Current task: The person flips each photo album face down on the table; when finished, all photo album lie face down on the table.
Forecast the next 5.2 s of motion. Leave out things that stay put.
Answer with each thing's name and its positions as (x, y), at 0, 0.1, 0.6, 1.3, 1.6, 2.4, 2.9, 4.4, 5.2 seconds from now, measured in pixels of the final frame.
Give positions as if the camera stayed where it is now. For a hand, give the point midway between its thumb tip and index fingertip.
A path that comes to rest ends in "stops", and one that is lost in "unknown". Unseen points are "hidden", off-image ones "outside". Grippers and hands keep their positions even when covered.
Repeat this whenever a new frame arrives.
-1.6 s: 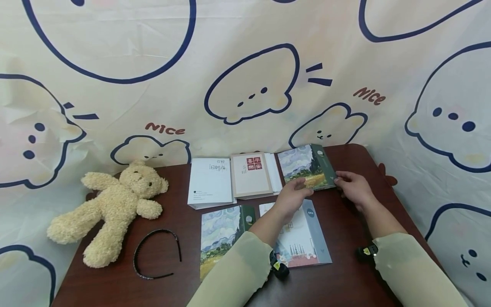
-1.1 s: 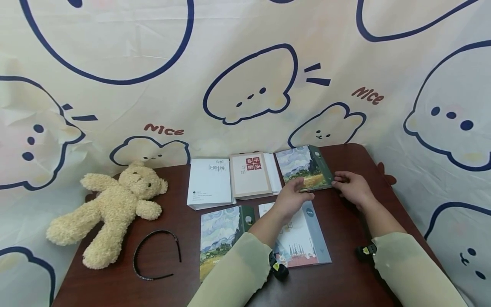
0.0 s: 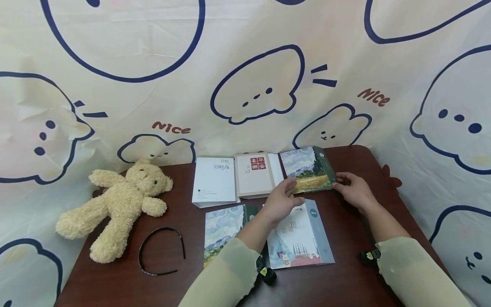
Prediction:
left hand: (295, 188) (292, 187) (275, 183) (251, 179) (244, 179) (237, 179) (237, 178) (230, 169) (230, 163)
right hand: (331, 179) (330, 178) (315, 175) (288, 176) (277, 179) (266, 182) (267, 183) (261, 182) (254, 180)

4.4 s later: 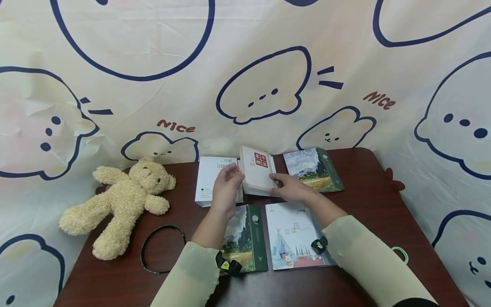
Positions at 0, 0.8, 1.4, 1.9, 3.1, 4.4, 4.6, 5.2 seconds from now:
beige photo album with red characters: (259, 171) (255, 169) (252, 168) (252, 168) (259, 167) (274, 168) (273, 169) (270, 172)
left hand: (234, 169) (234, 163) (236, 161) (236, 162) (253, 171) (269, 182) stops
right hand: (265, 182) (258, 180) (253, 178) (254, 178) (261, 162) (283, 167) (284, 169) (283, 175)

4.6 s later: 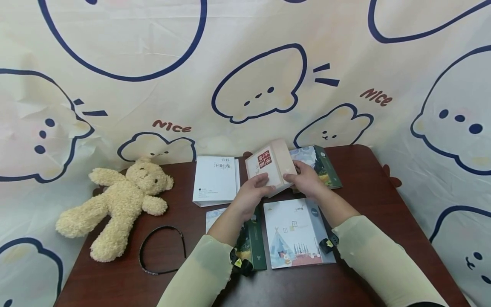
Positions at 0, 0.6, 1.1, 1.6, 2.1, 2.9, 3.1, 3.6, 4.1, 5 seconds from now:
beige photo album with red characters: (271, 168) (267, 171) (264, 172) stops
left hand: (266, 180) (263, 181) (261, 182) (259, 182) (258, 182) (241, 183) (232, 183) (209, 187) (185, 187) (190, 190)
right hand: (281, 168) (281, 173) (280, 176) (279, 178) (278, 178) (264, 179) (259, 180) (245, 184) (230, 189) (219, 195)

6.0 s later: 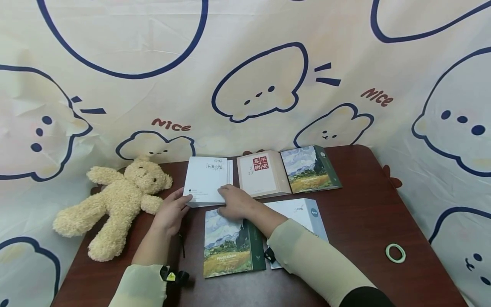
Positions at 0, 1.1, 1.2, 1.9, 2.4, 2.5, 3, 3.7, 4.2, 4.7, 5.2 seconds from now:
white photo album with black lettering: (208, 181) (199, 177) (198, 176) (195, 173) (195, 172) (196, 172) (204, 170) (218, 171) (221, 172) (219, 174) (216, 176)
left hand: (182, 191) (174, 184) (175, 183) (178, 180) (185, 179) (187, 179) (198, 178) (211, 186) (213, 190) (210, 191) (207, 192)
right hand: (212, 198) (204, 196) (203, 195) (197, 195) (197, 186) (198, 184) (208, 175) (224, 172) (230, 175) (231, 179) (230, 182)

